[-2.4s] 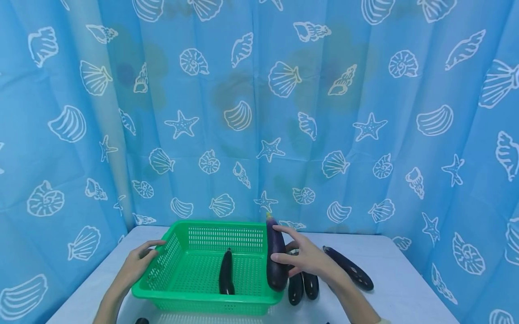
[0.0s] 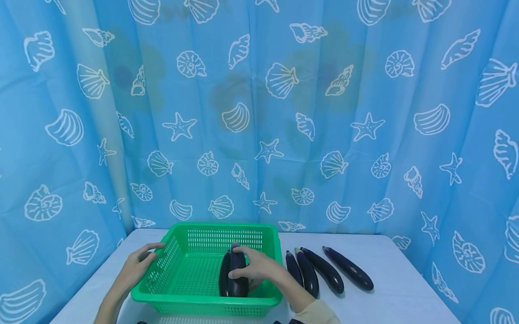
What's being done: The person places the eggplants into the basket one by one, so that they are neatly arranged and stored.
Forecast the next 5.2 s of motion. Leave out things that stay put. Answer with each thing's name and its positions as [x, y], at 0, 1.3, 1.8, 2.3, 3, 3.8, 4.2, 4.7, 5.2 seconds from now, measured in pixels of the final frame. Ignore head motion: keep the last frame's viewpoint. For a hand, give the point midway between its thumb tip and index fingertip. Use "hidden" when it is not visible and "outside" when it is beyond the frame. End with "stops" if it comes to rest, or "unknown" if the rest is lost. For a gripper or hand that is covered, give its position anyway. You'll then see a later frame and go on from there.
right hand: [237, 257] [237, 262] [238, 262] [239, 259] [241, 256] [247, 254] [255, 250] [270, 248] [289, 250]

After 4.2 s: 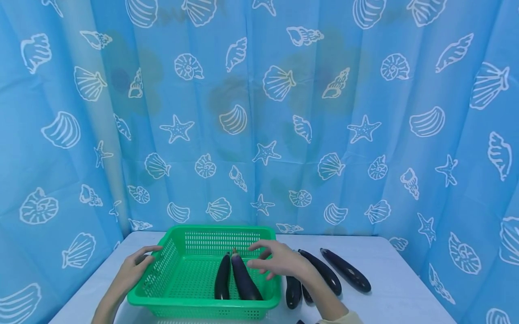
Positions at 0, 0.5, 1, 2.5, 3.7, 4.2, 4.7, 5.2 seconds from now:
right hand: [252, 252] [268, 249] [286, 252] [315, 256] [320, 265] [322, 269] stops

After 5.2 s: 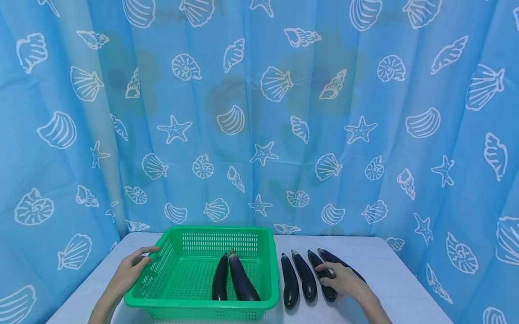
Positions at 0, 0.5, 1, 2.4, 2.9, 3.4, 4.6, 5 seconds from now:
dark slender eggplant: [324, 274] [323, 274] [323, 274] [319, 264] [318, 263] [314, 262] [300, 261] [295, 261]
right hand: [320, 271] [320, 270] [320, 269] [318, 261] [316, 258] [311, 256] [299, 256] [295, 257]

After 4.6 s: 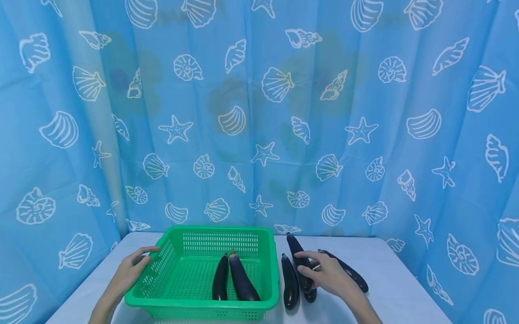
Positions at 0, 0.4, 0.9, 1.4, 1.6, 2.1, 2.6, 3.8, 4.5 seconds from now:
dark slender eggplant: [301, 262] [296, 262] [291, 261] [286, 257] [284, 256] [278, 254] [270, 253] [252, 258] [243, 263]
right hand: [299, 257] [295, 258] [290, 258] [284, 253] [282, 251] [276, 249] [268, 249] [250, 254] [241, 260]

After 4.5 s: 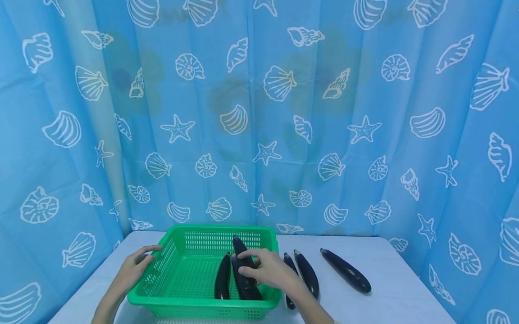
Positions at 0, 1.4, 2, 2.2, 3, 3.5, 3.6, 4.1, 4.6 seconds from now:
dark slender eggplant: [245, 262] [236, 281] [231, 281] [227, 282] stops
small curved dark eggplant: [222, 277] [222, 277] [211, 279] [204, 283] [209, 279] stops
right hand: [243, 259] [233, 266] [231, 269] [231, 270] [240, 262] [247, 257] [249, 256] [263, 250] [277, 250]

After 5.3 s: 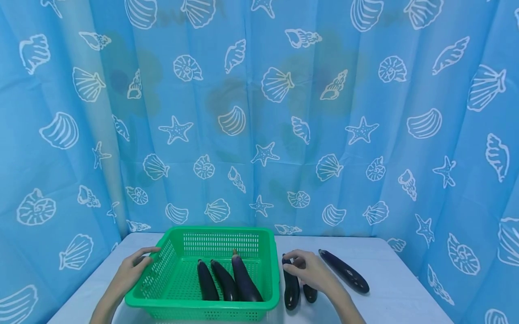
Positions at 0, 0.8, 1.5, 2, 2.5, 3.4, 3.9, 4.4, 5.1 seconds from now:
dark purple eggplant with pale stem: [307, 277] [307, 277] [307, 277] [308, 276] [309, 276] [309, 276] [308, 274] [307, 270] [306, 263]
right hand: [285, 258] [294, 260] [300, 264] [303, 270] [303, 271] [304, 270] [303, 268] [303, 264] [301, 257]

